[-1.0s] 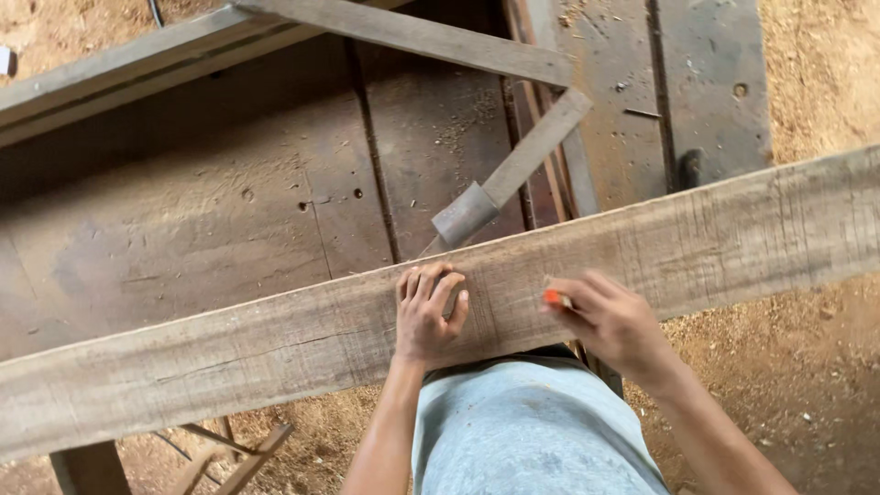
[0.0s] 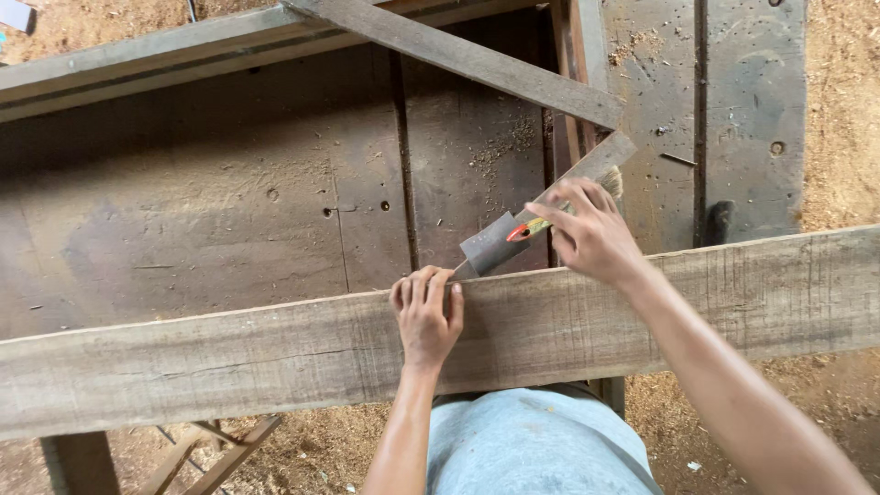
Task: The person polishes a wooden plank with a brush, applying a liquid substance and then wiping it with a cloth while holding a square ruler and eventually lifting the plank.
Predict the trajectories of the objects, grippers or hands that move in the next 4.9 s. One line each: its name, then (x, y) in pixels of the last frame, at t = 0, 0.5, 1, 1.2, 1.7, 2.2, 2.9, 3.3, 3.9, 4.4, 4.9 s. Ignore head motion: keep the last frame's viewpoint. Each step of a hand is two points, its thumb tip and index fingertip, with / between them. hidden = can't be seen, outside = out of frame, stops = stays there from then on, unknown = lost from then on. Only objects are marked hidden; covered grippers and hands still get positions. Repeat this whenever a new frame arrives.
long wooden plank: (447, 337) (407, 334) (279, 339) (278, 341) (254, 339) (253, 345) (193, 329) (167, 343) (198, 346) (255, 372) (247, 378)
paintbrush with red-tipped yellow handle: (567, 209) (546, 182) stops
left hand: (457, 287)/(448, 274) (404, 302)/(388, 275) (280, 297)/(262, 271) (290, 299)/(276, 274) (251, 303)/(227, 276) (252, 308)/(230, 309) (196, 310)/(173, 297) (187, 352)/(157, 338) (230, 351)/(210, 333) (237, 388)/(255, 361) (255, 392)/(270, 369)
right hand: (549, 233)/(531, 216) (464, 290)/(476, 267) (324, 288)/(335, 257) (314, 290)/(322, 261) (293, 300)/(318, 276) (327, 299)/(374, 291) (264, 301)/(318, 286) (297, 348)/(296, 303) (262, 373)/(285, 350) (371, 324)/(345, 315) (372, 319)/(348, 307)

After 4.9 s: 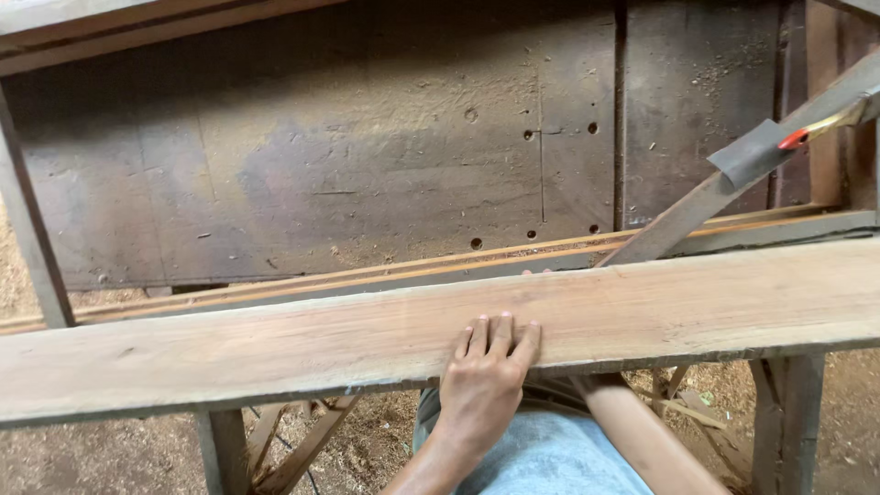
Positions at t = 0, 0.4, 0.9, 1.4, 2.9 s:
long wooden plank: (461, 331) (470, 325) (472, 325) (473, 339) (513, 347)
left hand: (515, 348)/(533, 323) (500, 346)/(531, 327) (484, 370)/(515, 329) (458, 273)/(443, 279) (491, 318)/(478, 284)
right hand: (593, 280)/(556, 264) (595, 296)/(567, 275) (763, 400)/(664, 347) (637, 376)/(624, 367) (705, 261)/(728, 244)

